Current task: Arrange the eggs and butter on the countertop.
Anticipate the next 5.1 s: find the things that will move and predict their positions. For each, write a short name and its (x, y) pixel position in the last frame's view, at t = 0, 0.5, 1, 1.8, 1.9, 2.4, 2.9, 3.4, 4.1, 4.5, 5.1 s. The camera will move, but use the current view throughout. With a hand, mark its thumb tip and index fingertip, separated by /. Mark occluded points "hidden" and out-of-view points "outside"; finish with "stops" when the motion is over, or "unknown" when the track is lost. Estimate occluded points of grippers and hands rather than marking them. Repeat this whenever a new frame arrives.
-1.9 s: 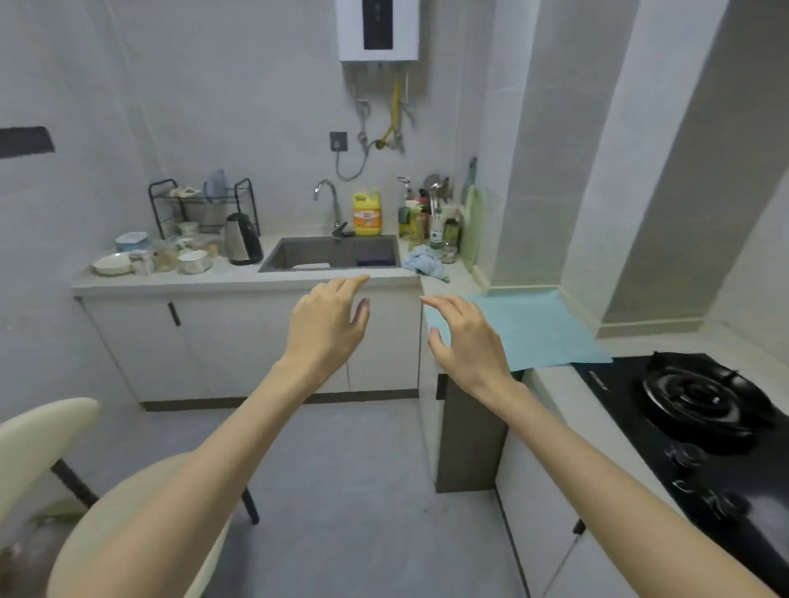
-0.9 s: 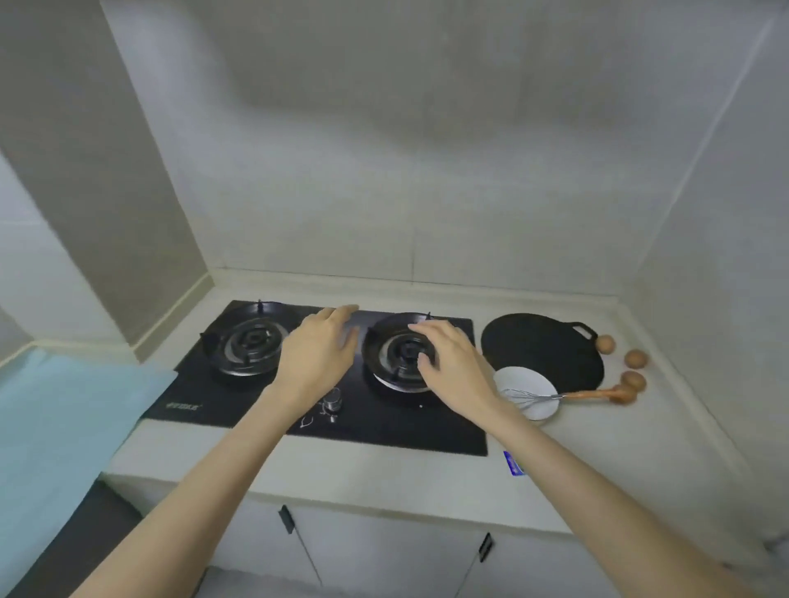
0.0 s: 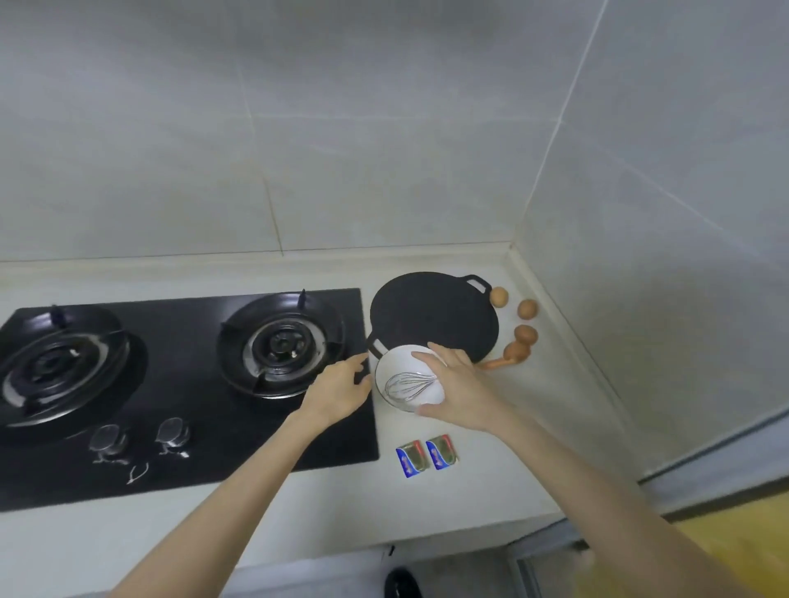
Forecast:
white bowl with whisk: (407, 377) (403, 376) (444, 372) (561, 394) (563, 392) (570, 391) stops
left hand: (371, 375)/(367, 352) (384, 392)/(386, 367) (425, 381)/(437, 361) (530, 394)/(549, 389) (530, 394)/(552, 387) (490, 371)/(495, 359) (411, 376)/(409, 359) (418, 363)/(394, 352) (411, 349)/(388, 332) (449, 332)/(449, 318) (522, 352)/(500, 333)
right hand: (413, 407)/(414, 349) (404, 418)/(390, 347) (448, 413)/(440, 342) (541, 427)/(571, 368) (543, 425)/(573, 367) (539, 392)/(559, 362) (465, 377)/(455, 351) (447, 375)/(430, 355) (445, 363)/(429, 349) (506, 333)/(499, 321) (522, 335)/(519, 329)

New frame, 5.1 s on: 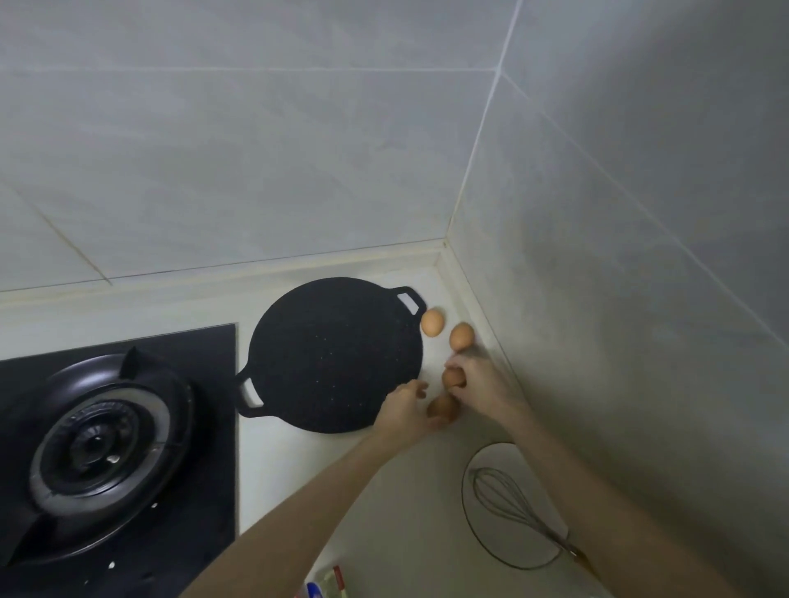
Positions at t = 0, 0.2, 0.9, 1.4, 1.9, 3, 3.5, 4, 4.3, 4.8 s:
brown egg: (443, 408) (445, 406) (321, 429) (245, 481) (245, 468) (251, 477) stops
brown egg: (454, 377) (456, 375) (370, 393) (289, 460) (281, 454) stops
brown egg: (433, 322) (433, 322) (433, 322) (433, 322) (433, 322) (433, 322) (433, 322) (435, 320) (430, 319) (354, 334)
brown egg: (461, 337) (461, 337) (461, 337) (461, 337) (461, 337) (461, 337) (458, 339) (454, 341) (453, 339) (398, 339)
left hand: (449, 418)/(424, 382) (457, 422)/(437, 386) (334, 449)/(316, 413) (260, 491)/(237, 461) (260, 478)/(237, 443) (327, 370)/(331, 344) (422, 337)/(413, 303) (441, 331)/(434, 302) (439, 328)/(429, 300) (364, 355)/(355, 314)
right hand: (452, 385)/(449, 375) (454, 384)/(449, 362) (365, 405)/(363, 374) (286, 473)/(283, 438) (276, 470)/(275, 438) (401, 379)/(394, 355) (462, 351)/(453, 341) (463, 341)/(453, 334) (454, 341)/(451, 327) (390, 355)/(392, 319)

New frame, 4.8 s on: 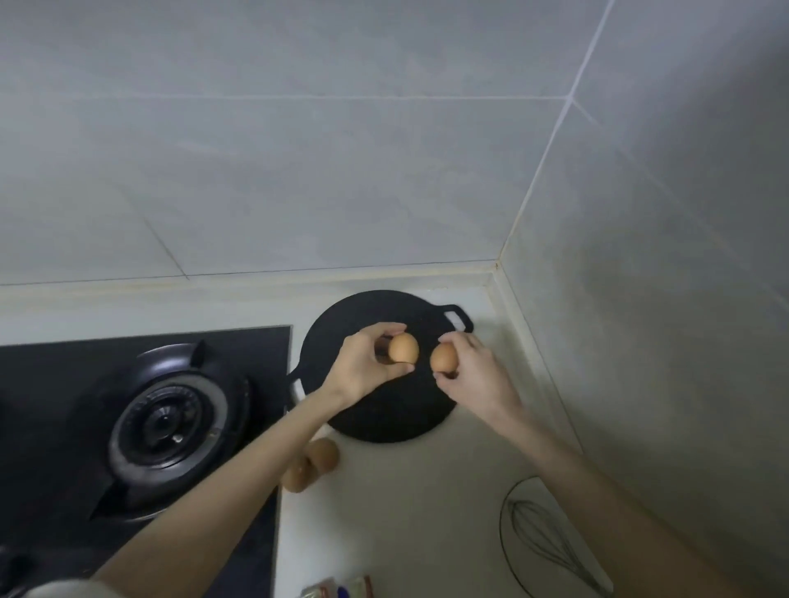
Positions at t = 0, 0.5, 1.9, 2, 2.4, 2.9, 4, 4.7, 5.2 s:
brown egg: (403, 349) (277, 488) (289, 512) (287, 512) (280, 520) (282, 522) (292, 510) stops
brown egg: (444, 358) (340, 462) (317, 505) (316, 503) (320, 512) (331, 516) (321, 496) (319, 494) (323, 503)
left hand: (411, 370)/(405, 329) (287, 518)/(269, 475) (295, 540)/(276, 494) (294, 540)/(273, 494) (292, 543)/(271, 496) (279, 564)/(269, 513) (279, 546)/(268, 486) stops
right hand: (436, 373)/(441, 337) (333, 482)/(341, 441) (302, 524)/(331, 494) (303, 523)/(331, 496) (320, 528)/(334, 511) (335, 553)/(339, 503) (306, 519)/(324, 482) (303, 519)/(329, 478) (320, 524)/(332, 494)

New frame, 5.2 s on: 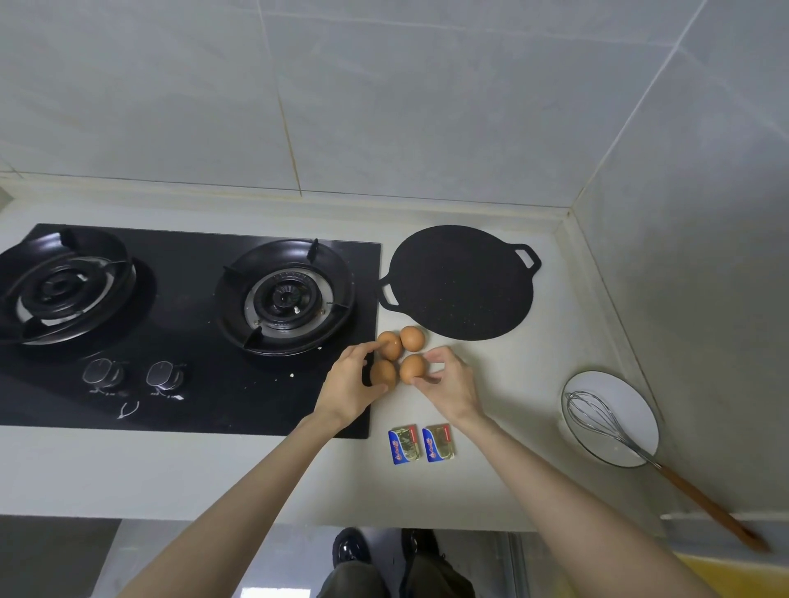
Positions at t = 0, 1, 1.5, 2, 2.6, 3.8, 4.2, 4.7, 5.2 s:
white bowl with whisk: (610, 418) (610, 418) (610, 418) (599, 409) (590, 393) (585, 356) stops
small butter packet: (404, 444) (404, 444) (404, 444) (404, 444) (404, 444) (404, 444) (409, 445) (433, 429) (471, 406)
small butter packet: (438, 441) (438, 441) (438, 441) (438, 441) (438, 441) (438, 441) (440, 441) (465, 424) (491, 406)
left hand: (387, 384)/(378, 341) (378, 390)/(372, 344) (450, 386)/(458, 352) (565, 422)/(553, 395) (562, 394)/(563, 374) (453, 394)/(458, 374) (419, 466)/(417, 434) (436, 438)/(435, 433) (469, 410)/(472, 413)
right hand: (412, 381)/(423, 361) (416, 383)/(417, 364) (499, 396)/(498, 368) (581, 457)/(608, 378) (574, 439)/(606, 363) (498, 395)/(490, 370) (445, 461)/(439, 419) (463, 441)/(461, 416) (490, 420)/(488, 400)

